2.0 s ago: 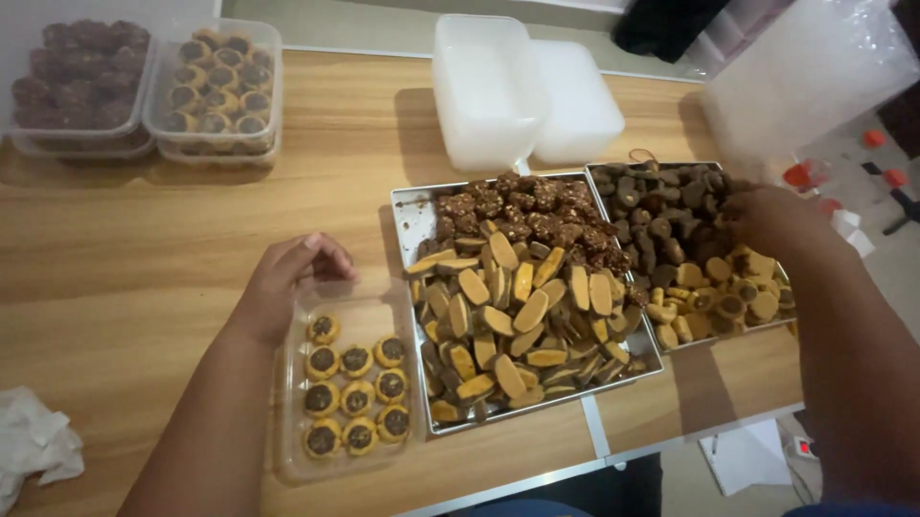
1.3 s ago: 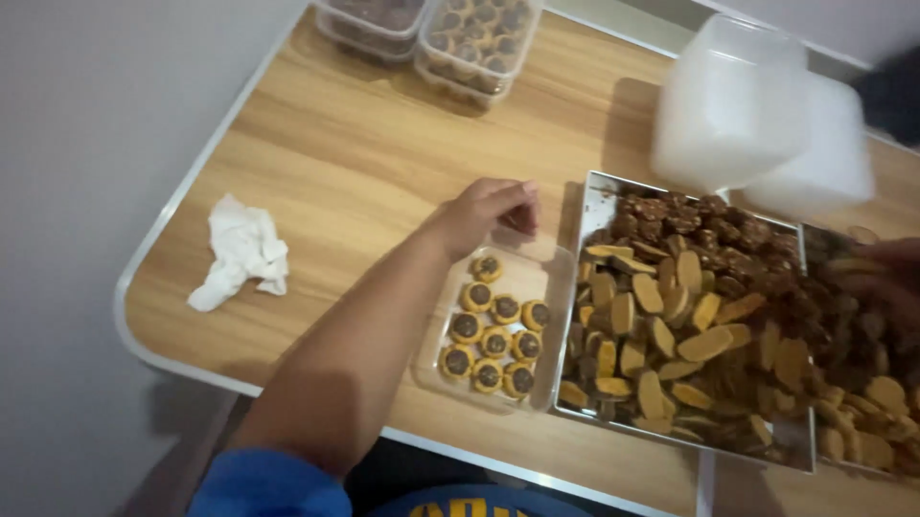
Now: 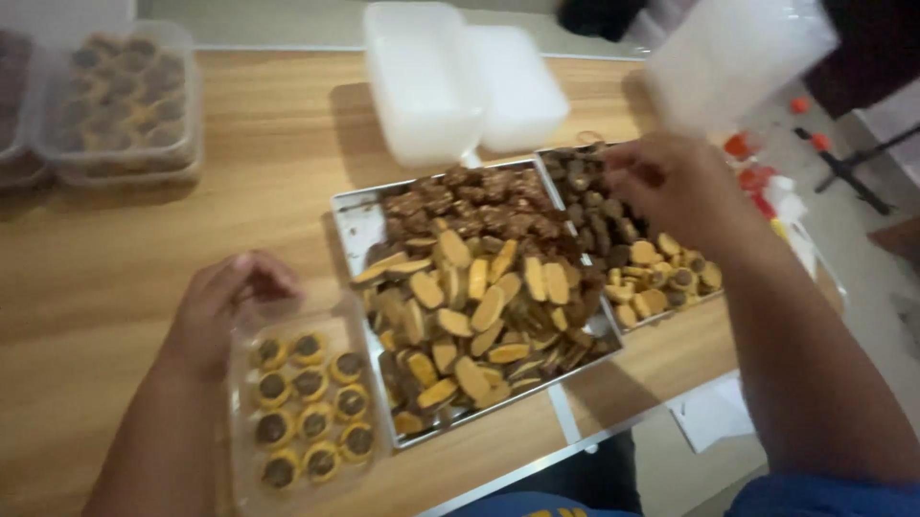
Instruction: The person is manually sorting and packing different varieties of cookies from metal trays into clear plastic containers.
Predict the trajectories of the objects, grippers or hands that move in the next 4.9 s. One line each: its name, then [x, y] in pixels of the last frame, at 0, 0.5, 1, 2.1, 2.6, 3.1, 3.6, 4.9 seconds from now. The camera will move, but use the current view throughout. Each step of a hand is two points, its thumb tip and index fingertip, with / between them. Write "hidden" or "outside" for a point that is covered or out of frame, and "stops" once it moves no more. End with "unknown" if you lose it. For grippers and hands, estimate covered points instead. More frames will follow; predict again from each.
round chocolate-centred cookie: hidden [687, 204] [574, 183] [335, 336] [339, 327] stops
left hand: [248, 257]/[287, 284] [245, 259]/[281, 288] [269, 250]/[300, 274] [268, 247]/[303, 277] [241, 260]/[277, 288] [248, 255]/[283, 275] [277, 238]/[308, 268] [268, 235]/[300, 261]
right hand: [613, 185]/[605, 162] [685, 202]/[691, 209] [579, 188]/[583, 178] [373, 333]/[357, 332] [695, 181]/[683, 173] [708, 231]/[702, 217] [537, 257]/[516, 246] [295, 311]/[279, 311]

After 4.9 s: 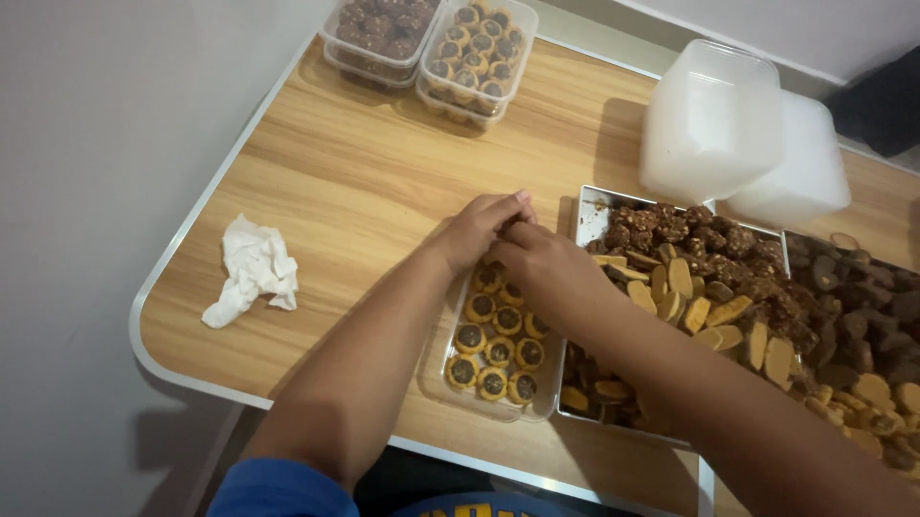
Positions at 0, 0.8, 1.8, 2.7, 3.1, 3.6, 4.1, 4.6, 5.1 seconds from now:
round chocolate-centred cookie: hidden hidden outside [523, 267] stops
round chocolate-centred cookie: hidden hidden hidden hidden hidden hidden hidden [885, 354] [518, 383]
left hand: [528, 194]/[534, 227] [496, 196]/[504, 235] [495, 199]/[505, 230] [527, 197]/[535, 230] [524, 196]/[530, 228] [501, 200]/[508, 233] [499, 197]/[506, 233] [511, 236]/[510, 235] [525, 199]/[527, 231]
right hand: [511, 263]/[498, 257] outside outside [533, 274]/[538, 262] [556, 276]/[556, 259] outside [856, 381]/[862, 373] [874, 357]/[888, 345] [522, 384]/[516, 363]

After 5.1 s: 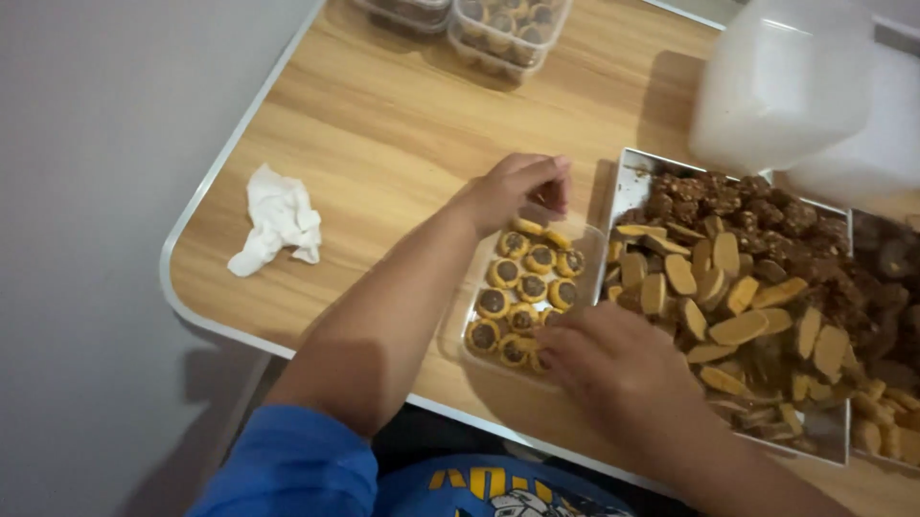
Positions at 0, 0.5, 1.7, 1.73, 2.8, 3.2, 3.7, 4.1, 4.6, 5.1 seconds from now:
round chocolate-centred cookie: [543, 353] [479, 334] stops
round chocolate-centred cookie: hidden hidden hidden hidden hidden hidden hidden outside outside [595, 365]
left hand: [564, 160]/[563, 195] [569, 159]/[566, 197] [541, 156]/[546, 193] [541, 155]/[546, 193] [569, 158]/[567, 196] [570, 157]/[567, 196] [555, 216]/[551, 198] [535, 152]/[542, 189] [533, 152]/[538, 188] [563, 154]/[566, 194]
right hand: [548, 355]/[542, 333] [501, 349]/[486, 341] [864, 411]/[863, 389] [857, 410]/[857, 392] [524, 361]/[513, 341] [523, 348]/[513, 334] [737, 354]/[735, 327] outside outside [623, 387]/[602, 362]

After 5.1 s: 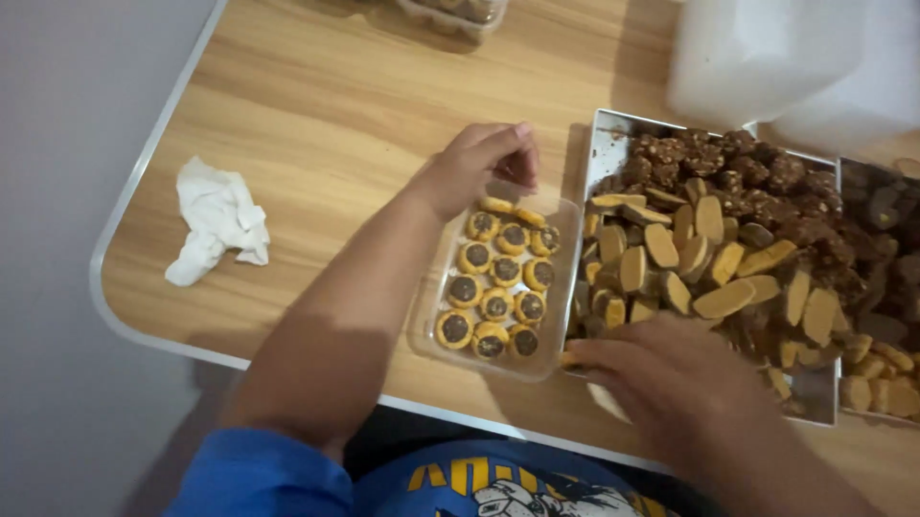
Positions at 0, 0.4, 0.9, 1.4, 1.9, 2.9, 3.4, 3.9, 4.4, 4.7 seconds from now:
round chocolate-centred cookie: [572, 358] [518, 346] stops
round chocolate-centred cookie: hidden hidden hidden hidden [887, 334] [463, 291] stops
left hand: [526, 129]/[534, 172] [529, 127]/[532, 171] [512, 129]/[517, 166] [506, 126]/[515, 168] [508, 128]/[516, 169] [533, 123]/[539, 170] [532, 169]/[527, 175] [503, 125]/[514, 168] [505, 126]/[513, 167] [516, 127]/[523, 167]
right hand: [602, 380]/[579, 354] [534, 359]/[511, 346] [686, 341]/[673, 315] [872, 345]/[872, 320] [888, 346]/[873, 311] [465, 306]/[458, 281] [561, 314]/[557, 282] outside outside outside

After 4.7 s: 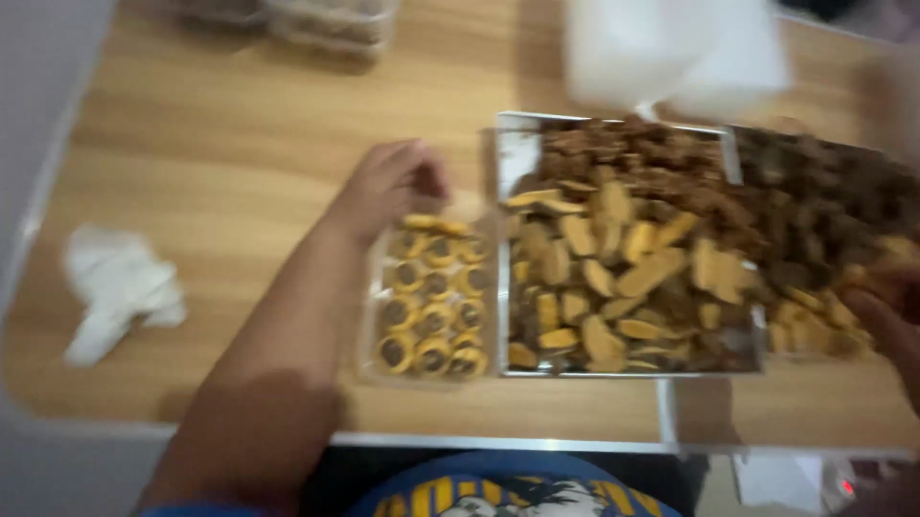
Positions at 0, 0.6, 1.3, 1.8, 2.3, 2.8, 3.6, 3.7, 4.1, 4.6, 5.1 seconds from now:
round chocolate-centred cookie: [854, 283] [431, 318] stops
round chocolate-centred cookie: hidden hidden hidden hidden [810, 289] [557, 331] [468, 316] stops
left hand: [425, 145]/[440, 181] [431, 141]/[448, 183] [426, 165]/[433, 182] [407, 144]/[427, 185] [410, 147]/[427, 185] [429, 142]/[446, 181] [431, 141]/[446, 181] [431, 140]/[446, 180] [413, 144]/[428, 179] stops
right hand: [843, 296]/[843, 292] [439, 325]/[417, 300] [592, 291]/[576, 270] [813, 311]/[810, 285] [820, 289]/[817, 276] [588, 337]/[581, 318] [492, 343]/[473, 326] [498, 349]/[473, 327] [788, 251]/[780, 230] [792, 313]/[774, 291] [796, 295]/[797, 290]

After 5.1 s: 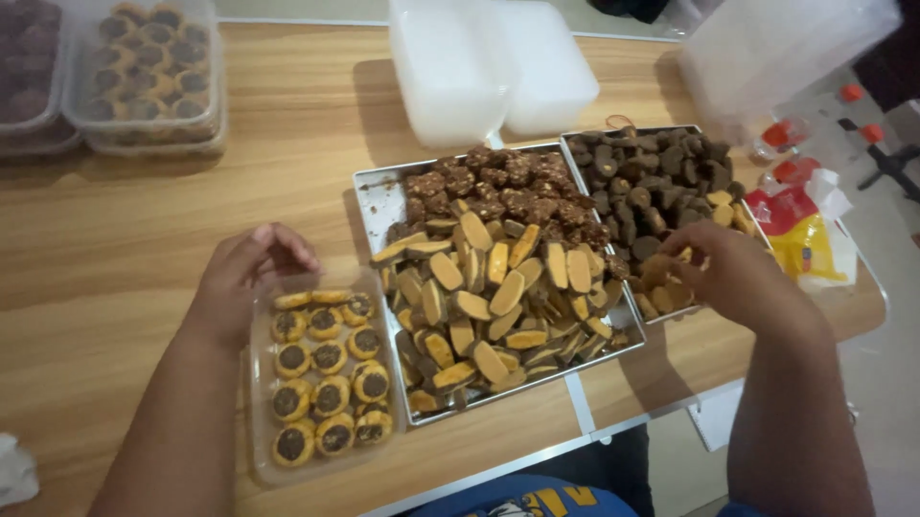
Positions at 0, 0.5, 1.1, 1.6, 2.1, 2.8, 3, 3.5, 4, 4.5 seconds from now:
round chocolate-centred cookie: [658, 266] [384, 334] [283, 360] stops
round chocolate-centred cookie: hidden hidden hidden hidden hidden hidden [638, 253] [412, 324] [320, 353] [322, 353]
left hand: [268, 228]/[299, 259] [285, 223]/[314, 250] [289, 216]/[321, 247] [289, 220]/[316, 248] [266, 229]/[296, 258] [260, 229]/[295, 262] [259, 232]/[291, 261] [282, 223]/[311, 253] [282, 216]/[315, 245] [321, 266]/[309, 257]
right hand: [656, 266]/[657, 261] [402, 341]/[395, 327] [312, 368]/[300, 363] [464, 284]/[438, 273] [648, 230]/[638, 218] [623, 282]/[608, 257] [635, 274]/[627, 245] [428, 353]/[409, 326] [339, 356]/[309, 344] [561, 265]/[542, 230]

